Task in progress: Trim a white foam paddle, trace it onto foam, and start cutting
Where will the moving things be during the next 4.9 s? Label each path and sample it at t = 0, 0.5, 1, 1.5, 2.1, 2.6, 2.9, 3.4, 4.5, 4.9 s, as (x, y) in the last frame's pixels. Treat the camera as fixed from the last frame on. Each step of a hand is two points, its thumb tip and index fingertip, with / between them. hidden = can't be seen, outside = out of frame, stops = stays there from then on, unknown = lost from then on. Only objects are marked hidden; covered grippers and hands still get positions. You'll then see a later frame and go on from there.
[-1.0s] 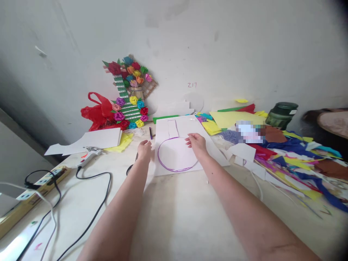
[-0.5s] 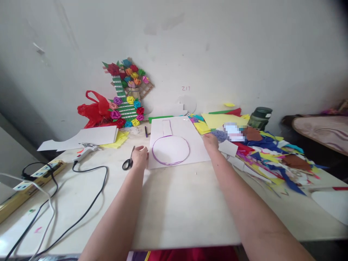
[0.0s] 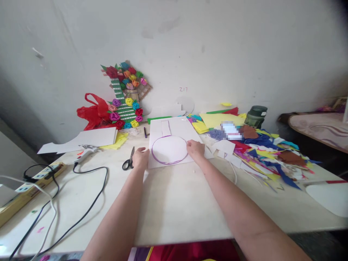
white foam paddle: (169, 145) (166, 144) (159, 134) (168, 149) (171, 129) (140, 129) (148, 136) (145, 128) (150, 119) (151, 118)
left hand: (149, 151)/(146, 149) (150, 151)/(146, 147) (141, 144)/(134, 140) (146, 146)/(142, 140) (161, 151)/(162, 144) (132, 142)/(130, 138) (133, 143)/(130, 139) (159, 145)/(159, 148) (149, 142)/(155, 147) (153, 145)/(155, 149)
right hand: (189, 145)/(187, 144) (183, 145)/(183, 144) (182, 138)/(181, 137) (189, 133)/(185, 137) (193, 130)/(189, 131) (192, 135)/(189, 133) (189, 138)/(184, 141) (172, 149)/(171, 148) (163, 153)/(167, 153) (163, 153)/(166, 154)

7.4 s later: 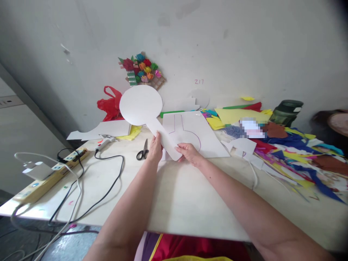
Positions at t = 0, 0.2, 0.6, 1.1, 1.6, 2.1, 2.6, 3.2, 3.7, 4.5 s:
white foam paddle: (148, 117) (149, 118) (151, 119) (151, 118) (158, 115) (178, 120) (167, 115) (124, 107) (121, 112) (138, 113)
right hand: (175, 149)/(172, 150) (175, 148)/(172, 150) (181, 141)/(176, 147) (179, 144)/(180, 149) (178, 146)/(178, 146) (178, 160)/(180, 131) (176, 153)/(178, 132) (161, 157)/(160, 158) (145, 159)/(147, 158) (151, 150)/(153, 149)

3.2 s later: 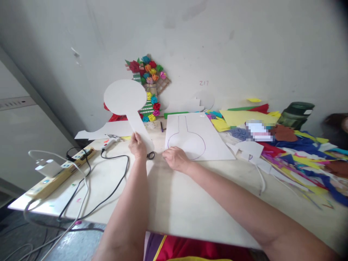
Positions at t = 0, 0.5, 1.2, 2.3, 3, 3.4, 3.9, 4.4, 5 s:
white foam paddle: (130, 108) (127, 113) (143, 114) (139, 131) (137, 131) stops
black-handled scissors: (151, 154) (151, 154) (151, 154) (150, 158) (152, 155) (154, 158) (193, 132) (231, 142) (232, 143)
right hand: (166, 158)/(164, 159) (150, 160)/(151, 159) (156, 150)/(157, 150) (152, 166)/(157, 162) (150, 163)/(156, 162) (156, 165)/(158, 162) (194, 138)/(196, 139) (232, 144)/(234, 143) (220, 143)/(222, 142)

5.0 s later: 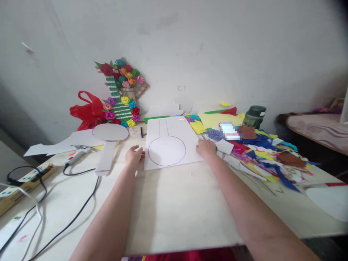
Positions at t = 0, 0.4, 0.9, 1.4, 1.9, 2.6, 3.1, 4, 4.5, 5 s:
white foam sheet with purple outline: (172, 142) (170, 140) (160, 132) (121, 116) (116, 113) (123, 114) (126, 114) (125, 114) (130, 113) (155, 126)
yellow and black utility knife: hidden hidden hidden hidden hidden hidden hidden hidden (176, 131) (205, 131)
left hand: (142, 149)/(139, 146) (146, 145)/(148, 147) (134, 143)/(136, 143) (114, 141)/(115, 138) (109, 137)/(109, 133) (115, 136)/(115, 133) (126, 140)/(125, 136) (128, 139)/(127, 136) (131, 140)/(130, 136) (140, 147)/(141, 144)
right hand: (198, 145)/(199, 145) (197, 144)/(197, 141) (196, 140)/(195, 139) (182, 148)/(180, 145) (165, 148)/(165, 143) (161, 141)/(161, 137) (157, 133)/(156, 128) (165, 132)/(164, 129) (180, 136)/(180, 132) (197, 138)/(198, 134)

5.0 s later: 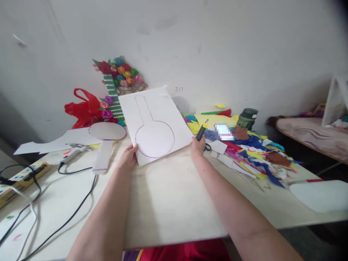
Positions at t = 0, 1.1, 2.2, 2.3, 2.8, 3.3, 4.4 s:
white foam sheet with purple outline: (154, 125) (167, 138) stops
yellow and black utility knife: (202, 131) (179, 139) (178, 139) (178, 139) (176, 138) (164, 130) (182, 155)
left hand: (138, 146)/(140, 143) (170, 143)/(167, 141) (179, 133)/(181, 139) (179, 133)/(180, 138) (177, 132)/(179, 137) (164, 125)/(169, 130) (177, 148)/(171, 143)
right hand: (194, 138)/(195, 134) (178, 143)/(182, 135) (220, 133)/(229, 130) (220, 133)/(228, 129) (218, 132)/(228, 127) (205, 124)/(207, 122) (174, 150)/(172, 140)

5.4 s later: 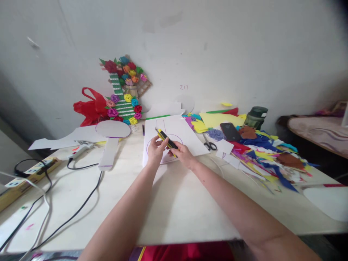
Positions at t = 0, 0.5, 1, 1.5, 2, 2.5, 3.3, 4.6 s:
white foam sheet with purple outline: (171, 136) (171, 136) (171, 136) (171, 136) (171, 136) (171, 140) (168, 146) (155, 147)
yellow and black utility knife: (167, 141) (162, 147) (167, 148) (166, 144) (184, 149) (207, 140) (211, 141) (206, 142)
left hand: (167, 140)/(163, 137) (159, 138)/(161, 137) (164, 140)/(168, 140) (159, 139)/(159, 143) (174, 144)/(179, 147) (147, 144)/(144, 143) (141, 143)/(139, 149) (131, 146)/(124, 151)
right hand: (170, 149)/(166, 143) (166, 156)/(162, 148) (168, 147)/(170, 152) (169, 149)/(169, 140) (172, 144)/(176, 133) (199, 132)/(201, 129) (200, 133)/(198, 137) (197, 134)/(198, 134)

